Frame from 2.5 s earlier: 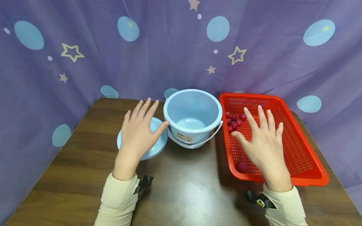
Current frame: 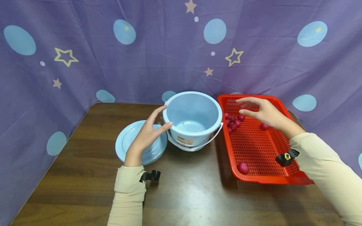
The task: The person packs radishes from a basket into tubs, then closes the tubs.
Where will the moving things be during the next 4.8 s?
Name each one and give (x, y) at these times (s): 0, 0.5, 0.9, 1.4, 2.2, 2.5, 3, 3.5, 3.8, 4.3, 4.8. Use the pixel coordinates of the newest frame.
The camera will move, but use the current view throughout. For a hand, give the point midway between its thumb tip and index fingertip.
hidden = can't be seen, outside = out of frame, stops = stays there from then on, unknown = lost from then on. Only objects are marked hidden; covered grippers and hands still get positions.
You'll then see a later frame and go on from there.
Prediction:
large red radish: (243, 168) (243, 168) (242, 168) (242, 170) (242, 142) (240, 129) (230, 113) (217, 108) (209, 114) (206, 120) (188, 125)
right hand: (233, 108) (236, 144) (238, 163) (238, 169) (238, 144) (236, 131) (226, 114) (213, 109) (205, 115) (201, 122) (207, 112)

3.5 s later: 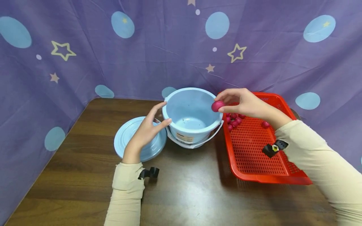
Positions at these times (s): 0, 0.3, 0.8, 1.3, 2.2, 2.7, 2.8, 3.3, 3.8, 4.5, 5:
large red radish: (218, 106) (210, 112) (207, 118) (187, 123) hidden hidden hidden hidden hidden hidden hidden
small red radish: (238, 120) (238, 120) (238, 120) (238, 120) (238, 120) (238, 120) (238, 120) (238, 122) (238, 121) (244, 110) (241, 107)
right hand: (213, 107) (205, 113) (201, 120) (207, 109) (233, 111) (237, 116) (236, 119) (234, 122) (235, 122) (240, 111) (238, 108)

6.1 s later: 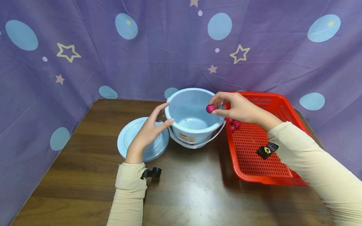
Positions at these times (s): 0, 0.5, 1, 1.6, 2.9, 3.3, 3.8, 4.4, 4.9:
small red radish: (210, 109) (205, 118) (193, 121) (180, 124) hidden hidden hidden hidden hidden
red radish: (268, 125) (268, 125) (268, 125) (268, 125) hidden hidden hidden (264, 123) (259, 117)
right hand: (207, 110) (200, 120) (204, 115) (231, 107) (257, 120) (262, 126) (262, 128) (257, 123) (252, 116)

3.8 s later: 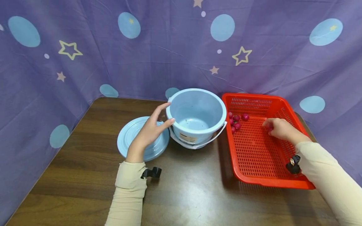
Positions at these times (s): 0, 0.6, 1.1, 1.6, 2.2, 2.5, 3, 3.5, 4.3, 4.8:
red radish: hidden (265, 125) (260, 118) (248, 115) (230, 110) (221, 113) (214, 116) (213, 117) (185, 121) (185, 121)
right hand: (263, 130) (257, 124) (253, 118) (242, 113) (225, 108) (216, 110) (208, 116) (207, 116) (228, 107) (234, 109)

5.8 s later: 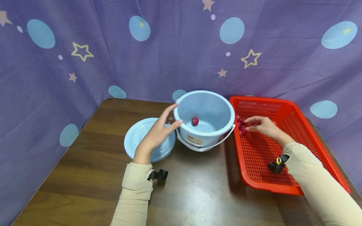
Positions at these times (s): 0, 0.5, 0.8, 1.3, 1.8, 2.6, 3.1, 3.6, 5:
red radish: (244, 129) (245, 129) (245, 129) (245, 125) (246, 120) (245, 117) (235, 114) (222, 113) hidden
right hand: (240, 126) (238, 129) (238, 129) (240, 125) (241, 119) (238, 117) (231, 115) (217, 114) (209, 118)

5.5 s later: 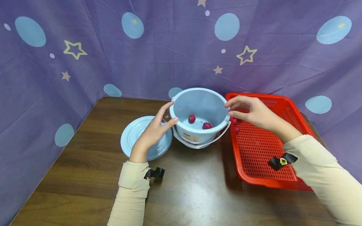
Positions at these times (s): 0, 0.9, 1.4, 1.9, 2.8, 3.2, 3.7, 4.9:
red radish: (236, 129) (236, 129) (237, 129) (237, 129) (240, 121) (241, 118) (241, 114) (212, 115)
right hand: (223, 111) (232, 121) (232, 128) (231, 130) (235, 121) (235, 117) (235, 112) (206, 115)

